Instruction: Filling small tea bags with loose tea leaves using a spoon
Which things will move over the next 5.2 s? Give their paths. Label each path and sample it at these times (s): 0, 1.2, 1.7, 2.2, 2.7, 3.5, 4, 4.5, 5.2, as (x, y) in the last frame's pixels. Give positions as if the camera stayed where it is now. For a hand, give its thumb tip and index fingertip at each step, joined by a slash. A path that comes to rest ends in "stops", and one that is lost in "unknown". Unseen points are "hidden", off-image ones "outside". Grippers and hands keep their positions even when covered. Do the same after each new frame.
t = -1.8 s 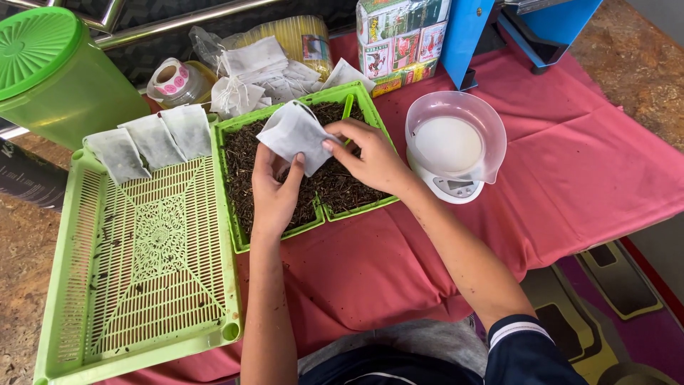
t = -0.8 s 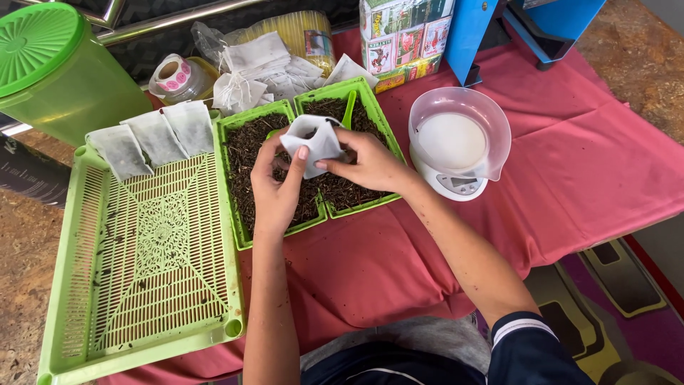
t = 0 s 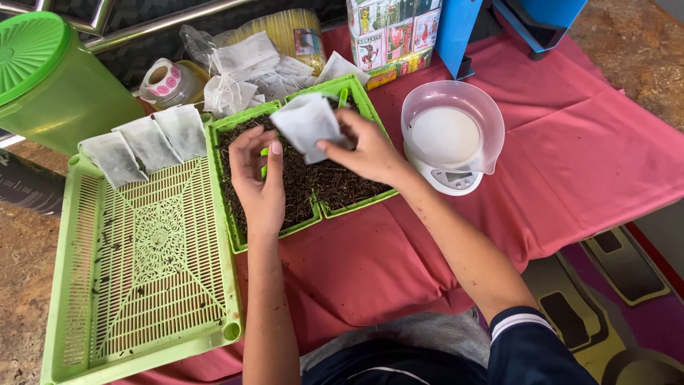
white tea bag filled with tea leaves: (307, 126) (344, 118) (343, 107) (344, 79) (308, 122) (297, 130) (293, 134) (292, 133) (319, 139)
left hand: (276, 145)/(261, 130) (264, 145)/(259, 131) (264, 145)/(260, 132) (272, 145)/(270, 133) (296, 148)/(290, 133) (299, 153)/(293, 148) (292, 154)/(287, 153) (290, 153)/(285, 153) (312, 162)/(309, 152)
right hand: (319, 147)/(320, 128) (346, 123)/(359, 107) (355, 109)/(357, 93) (341, 109)/(345, 88) (317, 149)/(314, 126) (316, 151)/(313, 134) (480, 203)/(484, 202) (461, 212)/(469, 192) (491, 201)/(495, 180)

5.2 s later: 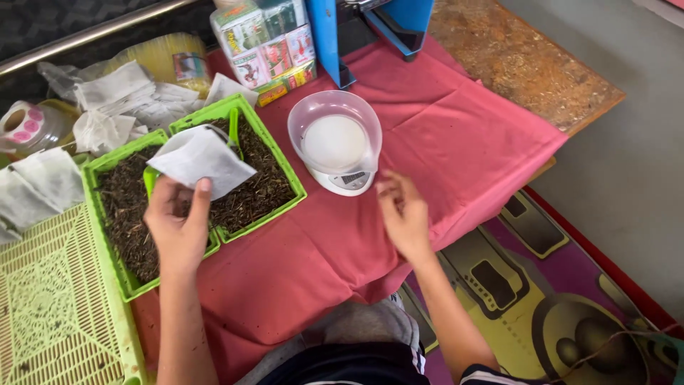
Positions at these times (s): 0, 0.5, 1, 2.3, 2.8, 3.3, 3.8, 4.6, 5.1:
white tea bag filled with tea leaves: (201, 161) (220, 163) (288, 101) (314, 100) (314, 100) (310, 88) (270, 88) (233, 134) (144, 128)
left hand: (200, 185)/(194, 176) (218, 182)/(212, 174) (284, 118)/(276, 105) (282, 99)/(269, 99) (282, 93)/(271, 95) (295, 70)/(292, 75) (252, 68)/(247, 75) (205, 116)/(204, 116) (136, 157)/(118, 143)
right hand: (383, 192)/(382, 172) (371, 187)/(367, 180) (399, 176)/(384, 185) (395, 175)/(382, 185) (395, 175)/(381, 185) (387, 172)/(379, 185) (365, 165)/(361, 195) (337, 154)/(343, 174) (155, 149)/(163, 145)

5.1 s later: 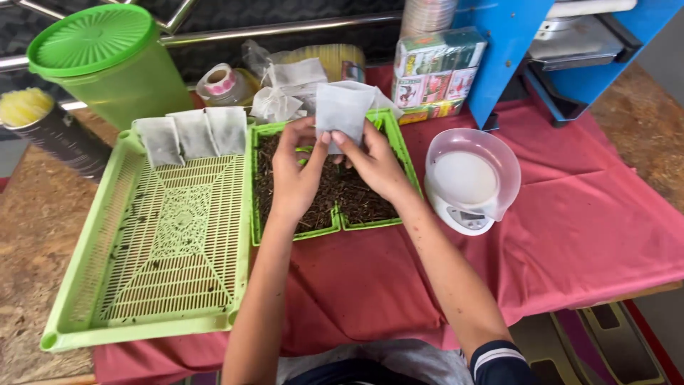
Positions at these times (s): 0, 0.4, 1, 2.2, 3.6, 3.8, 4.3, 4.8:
white tea bag filled with tea leaves: (342, 115) (332, 133) (320, 129) (338, 135) (326, 133) (323, 132) (325, 133) (329, 152)
left hand: (325, 136)/(313, 121) (314, 152)/(315, 149) (316, 152)/(317, 149) (330, 157)/(328, 153) (323, 156)/(321, 152) (321, 158)/(321, 155) (315, 157)/(319, 156) (321, 162)/(325, 162)
right hand: (336, 135)/(338, 133) (339, 153)/(334, 145) (342, 149)/(338, 145) (340, 147)/(339, 147) (335, 159)/(335, 144) (334, 157)/(337, 144) (342, 152)/(339, 144) (343, 155)/(346, 165)

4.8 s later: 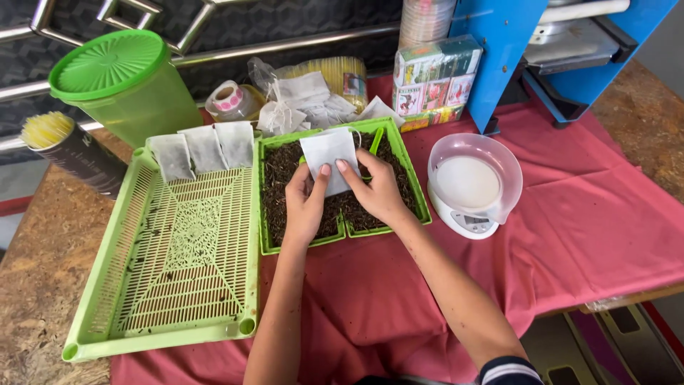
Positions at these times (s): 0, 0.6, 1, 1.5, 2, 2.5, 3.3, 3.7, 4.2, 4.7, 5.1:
white tea bag filled with tea leaves: (330, 160) (332, 161) (332, 159) (331, 158) (331, 158) (334, 157) (339, 149) (345, 147) (344, 147) (346, 148) (343, 154)
left hand: (323, 170)/(327, 170) (324, 168)/(326, 172) (330, 174)/(328, 170) (329, 172)/(328, 167) (329, 170)/(328, 170) (330, 170)/(329, 162) (329, 171)/(324, 152) (314, 169)/(314, 146) (326, 197)/(327, 175) (327, 205)/(332, 187) (330, 185)/(306, 157)
right hand: (343, 163)/(347, 173) (337, 162)/(340, 169) (339, 160)/(345, 167) (339, 168)/(343, 168) (340, 165)/(347, 173) (346, 166)/(349, 169) (342, 160)/(352, 160) (346, 157)/(355, 160) (348, 159)/(355, 157) (349, 160)/(355, 158) (351, 160)/(350, 152)

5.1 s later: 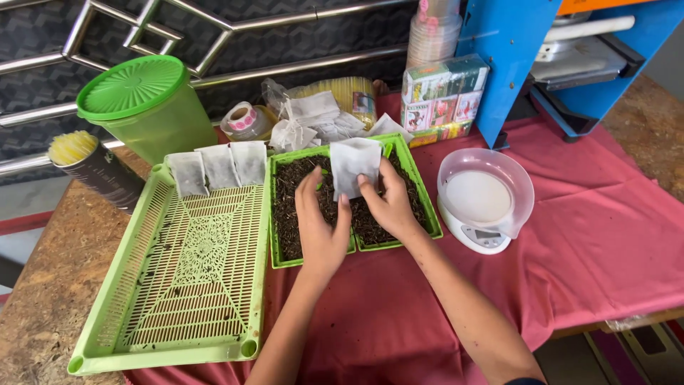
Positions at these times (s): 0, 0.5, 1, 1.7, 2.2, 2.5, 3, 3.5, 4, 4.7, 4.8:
white tea bag filled with tea leaves: (355, 168) (349, 166) (347, 168) (347, 170) (347, 168) (351, 160) (353, 149) (349, 149) (351, 160) (350, 165) (351, 166)
left hand: (342, 198)/(319, 170) (343, 180)/(336, 171) (343, 181)/(334, 174) (343, 180)/(333, 173) (341, 180)/(335, 171) (342, 183)/(340, 175) (344, 181)/(345, 175) (330, 178)/(341, 175) (347, 181)/(345, 173) stops
right hand: (362, 174)/(361, 166) (351, 178)/(353, 167) (355, 176)/(356, 178) (355, 177)/(357, 181) (358, 177)/(356, 173) (359, 174)/(360, 170) (364, 173)/(366, 174) (358, 174)/(360, 173) (361, 174)/(362, 169) (358, 174)/(360, 178) (358, 174)/(361, 178)

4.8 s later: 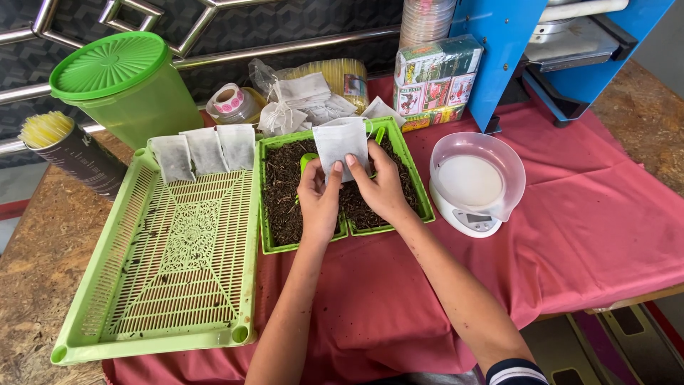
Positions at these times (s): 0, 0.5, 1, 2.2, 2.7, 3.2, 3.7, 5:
white tea bag filled with tea leaves: (342, 149) (342, 148) (344, 180) (316, 163) (215, 143) (234, 153) (229, 156) (229, 156)
empty white tea bag: (302, 90) (302, 90) (302, 90) (302, 90) (302, 90) (302, 90) (302, 90) (352, 112)
left hand: (337, 165)/(334, 159) (338, 166)/(335, 161) (337, 166)/(337, 164) (303, 176)/(284, 157) (214, 152)/(198, 153) (231, 163)/(221, 162) (280, 110)/(272, 95) (324, 106)/(319, 100)
right hand: (349, 157)/(353, 161) (350, 154)/(354, 159) (351, 154)/(347, 153) (322, 181)/(320, 165) (222, 154)/(234, 145) (237, 160)/(241, 144) (324, 92)/(321, 83) (400, 112)/(386, 104)

